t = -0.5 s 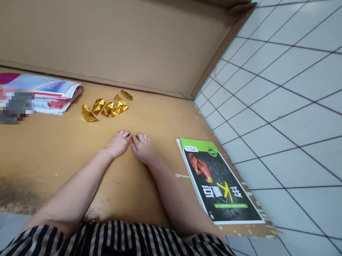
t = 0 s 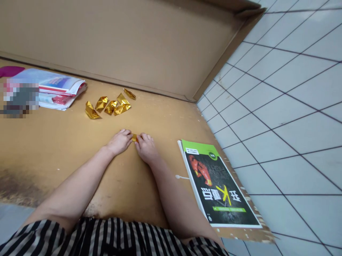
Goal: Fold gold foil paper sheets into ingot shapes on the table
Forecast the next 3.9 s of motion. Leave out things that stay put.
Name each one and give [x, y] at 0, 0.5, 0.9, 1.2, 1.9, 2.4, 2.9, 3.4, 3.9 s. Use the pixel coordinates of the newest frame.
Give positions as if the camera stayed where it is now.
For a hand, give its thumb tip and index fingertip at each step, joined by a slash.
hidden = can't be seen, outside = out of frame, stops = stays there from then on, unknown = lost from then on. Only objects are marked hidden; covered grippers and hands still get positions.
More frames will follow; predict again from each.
left hand: [132, 139]/[133, 139] [128, 138]/[127, 139] [127, 137]/[127, 139] [133, 142]/[136, 141] [134, 141]/[135, 140] [125, 135]/[125, 139] [135, 143]/[135, 140] [135, 142]/[135, 140] [126, 136]/[126, 138]
right hand: [135, 141]/[135, 137] [143, 139]/[140, 140] [145, 140]/[142, 141] [144, 140]/[142, 141] [138, 141]/[136, 138] [145, 140]/[141, 141] [144, 141]/[141, 141] [137, 143]/[131, 135] [146, 143]/[137, 139]

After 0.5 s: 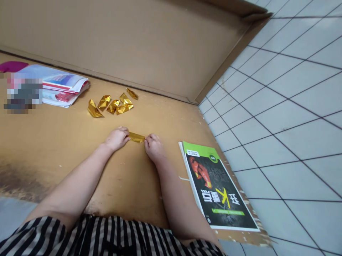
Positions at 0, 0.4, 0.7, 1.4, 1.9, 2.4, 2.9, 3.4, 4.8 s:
left hand: [130, 138]/[129, 138] [128, 137]/[128, 138] [135, 142]/[137, 140] [135, 141]/[136, 140] [127, 134]/[127, 138] [136, 143]/[137, 140] [136, 142]/[137, 139] [128, 135]/[128, 138] [129, 138]/[131, 138]
right hand: [145, 139]/[142, 140] [146, 140]/[143, 141] [146, 140]/[143, 141] [140, 140]/[138, 138] [147, 140]/[143, 141] [146, 141]/[143, 141] [139, 143]/[133, 135] [147, 143]/[139, 138] [139, 143]/[132, 139]

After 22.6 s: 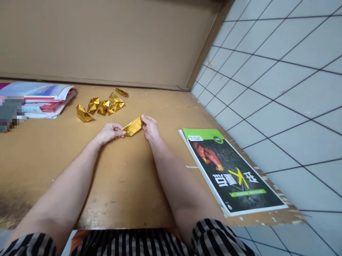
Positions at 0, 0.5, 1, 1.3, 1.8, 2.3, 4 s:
folded gold foil sheet: [133, 127] [129, 123] [127, 120] [127, 120] [125, 120] [125, 121] [123, 130]
left hand: [128, 134]/[124, 132] [124, 127]/[119, 126] [118, 123]/[117, 121] [117, 123]/[116, 120] [118, 121]/[115, 120] [118, 122]/[115, 120] [124, 126]/[120, 125]
right hand: [139, 113]/[142, 119] [138, 114]/[141, 118] [135, 117]/[139, 119] [135, 115]/[137, 117] [134, 118]/[135, 118] [132, 121]/[135, 118] [120, 125]/[122, 132]

